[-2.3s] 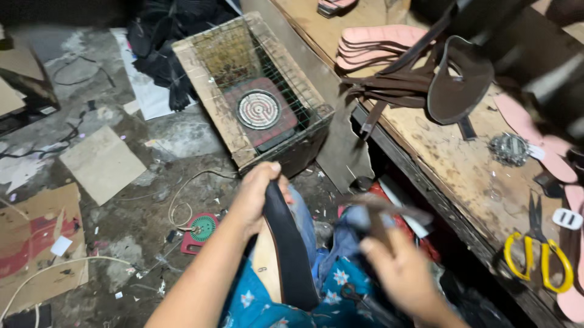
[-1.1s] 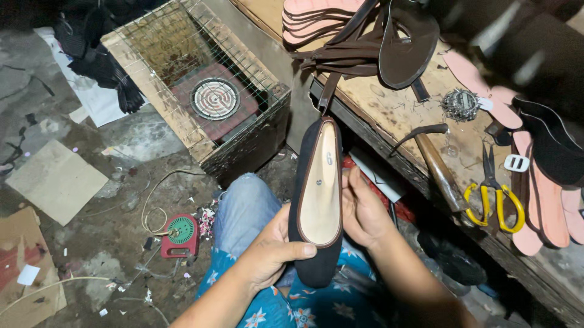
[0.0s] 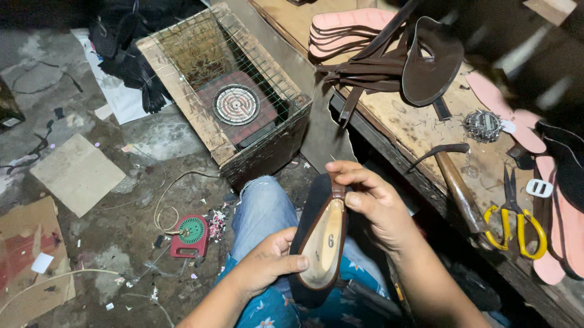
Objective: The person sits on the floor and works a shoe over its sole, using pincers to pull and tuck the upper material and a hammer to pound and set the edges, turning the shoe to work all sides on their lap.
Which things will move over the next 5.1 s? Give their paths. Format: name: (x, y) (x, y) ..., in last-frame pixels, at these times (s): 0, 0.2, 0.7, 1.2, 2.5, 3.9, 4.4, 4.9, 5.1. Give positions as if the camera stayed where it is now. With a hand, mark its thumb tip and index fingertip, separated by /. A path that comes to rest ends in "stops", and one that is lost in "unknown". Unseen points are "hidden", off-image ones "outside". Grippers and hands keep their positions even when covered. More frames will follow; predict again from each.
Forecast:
black shoe on a wooden last: (319, 241) (329, 241) (321, 229) (281, 228) (289, 236) (313, 257) (317, 254) stops
left hand: (307, 263)/(320, 240) (316, 272)/(324, 247) (304, 259)/(296, 236) (269, 189)/(257, 167) (287, 201)/(279, 171) (331, 243)/(333, 195) (334, 249)/(333, 195) (334, 253)/(336, 199) (338, 252)/(337, 194)
right hand: (352, 201)/(341, 185) (359, 211)/(353, 192) (345, 197)/(310, 202) (307, 230)/(305, 223) (305, 225)/(307, 219) (337, 216)/(339, 212) (337, 223)/(338, 216) (339, 238)/(335, 225) (338, 227)/(343, 219)

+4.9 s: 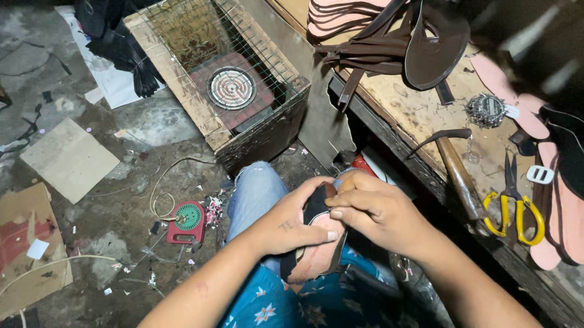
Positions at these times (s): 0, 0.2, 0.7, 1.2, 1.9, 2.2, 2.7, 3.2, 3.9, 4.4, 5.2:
black shoe on a wooden last: (315, 239) (317, 239) (321, 238) (319, 236) (259, 192) (265, 212) (273, 214) (272, 242) (251, 256) (247, 252) (255, 223)
metal pincers: (365, 277) (365, 277) (365, 277) (365, 277) (341, 265) (349, 276) (387, 232) (370, 251) (357, 252) (342, 254) hidden
left hand: (333, 236)/(335, 181) (338, 234)/(337, 176) (329, 210)/(340, 179) (343, 237)/(339, 176) (280, 212)/(252, 148) (276, 234)/(252, 163) (298, 230)/(248, 178) (292, 251)/(248, 216) (243, 268)/(254, 232) (255, 287)/(256, 244) (260, 244)/(246, 199)
right hand: (339, 220)/(335, 206) (338, 209)/(343, 200) (344, 212)/(342, 200) (335, 215)/(335, 204) (341, 270)/(345, 249) (356, 287)/(353, 263) (383, 233)/(367, 225) (371, 270)/(357, 238) (282, 247)/(257, 231) (268, 244)/(267, 245) (260, 233)/(257, 189)

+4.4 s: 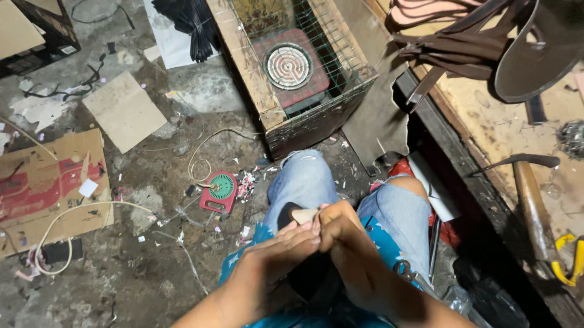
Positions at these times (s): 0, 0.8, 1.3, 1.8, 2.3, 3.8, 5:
black shoe on a wooden last: (306, 251) (319, 223) (316, 199) (315, 214) (333, 188) (341, 163) (346, 180)
metal pincers: (415, 280) hidden hidden (409, 280) (419, 287) (355, 171) (381, 187)
left hand: (305, 285)/(315, 244) (321, 245)/(312, 196) (330, 230)/(322, 152) (333, 238)/(296, 159) (349, 201)/(341, 158) (346, 174)/(353, 119) (349, 197)/(360, 149)
right hand: (333, 250)/(327, 248) (325, 236)/(329, 189) (340, 213)/(336, 200) (398, 281)/(408, 256) (419, 317)/(391, 289) (346, 185)/(364, 167) (366, 188)/(382, 169)

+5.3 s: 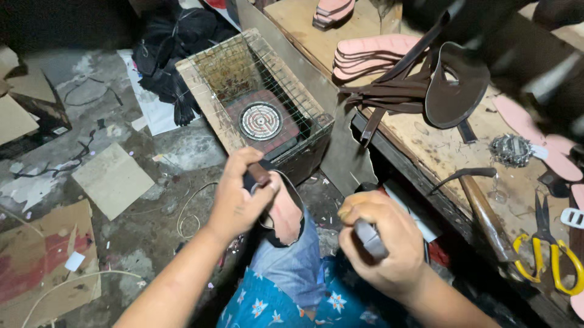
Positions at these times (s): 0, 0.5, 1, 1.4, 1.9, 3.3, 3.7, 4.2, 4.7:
black shoe on a wooden last: (276, 202) (276, 226) (294, 246) (299, 255) (294, 216) (331, 230) (340, 233) (343, 227) (366, 250)
metal pincers: (370, 237) (320, 256) (340, 268) (342, 279) (322, 227) (396, 270) (404, 269) (397, 297) (408, 301)
left hand: (276, 183)/(260, 153) (286, 238)/(282, 204) (297, 274)/(309, 237) (297, 277)/(318, 241) (294, 232)/(296, 186) (383, 238)/(388, 222) (383, 247)/(395, 225) (380, 224)/(369, 208) (393, 228)/(375, 202)
right hand: (339, 224)/(350, 211) (324, 279)/(299, 258) (347, 292)/(321, 289) (353, 297)/(332, 300) (312, 234)/(319, 228) (385, 271)/(371, 257) (392, 269)/(378, 270) (389, 325)/(387, 295) (397, 232)/(396, 235)

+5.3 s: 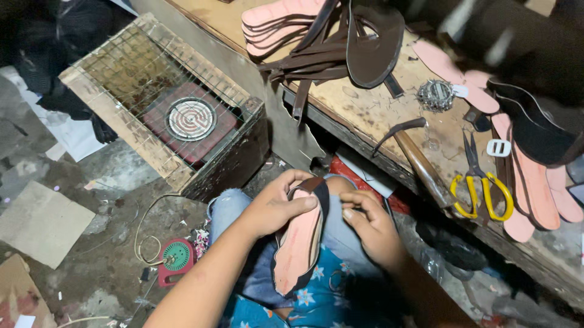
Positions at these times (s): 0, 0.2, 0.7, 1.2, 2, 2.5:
black shoe on a wooden last: (299, 235) (301, 237) (267, 259) (268, 282) (242, 242) (251, 244)
left hand: (319, 201)/(320, 179) (285, 205)/(292, 187) (260, 255)/(270, 227) (267, 295)/(271, 265) (204, 243)/(219, 229) (269, 285)/(276, 273)
right hand: (344, 214)/(336, 203) (322, 225)/(318, 214) (291, 238)/(288, 216) (291, 288)/(284, 246) (286, 288)/(276, 225) (290, 269)/(278, 260)

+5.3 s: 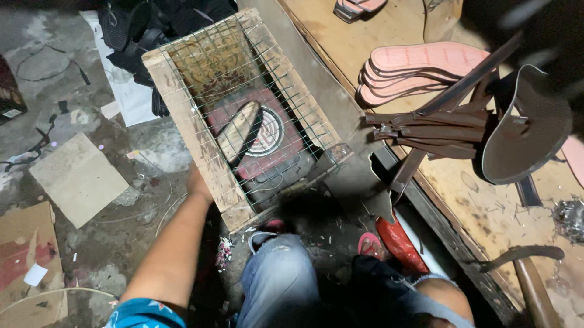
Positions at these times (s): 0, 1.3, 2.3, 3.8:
black shoe on a wooden last: (239, 133) outside outside outside
left hand: (222, 153)/(208, 148) outside outside outside
right hand: (405, 320)/(412, 310) outside outside outside

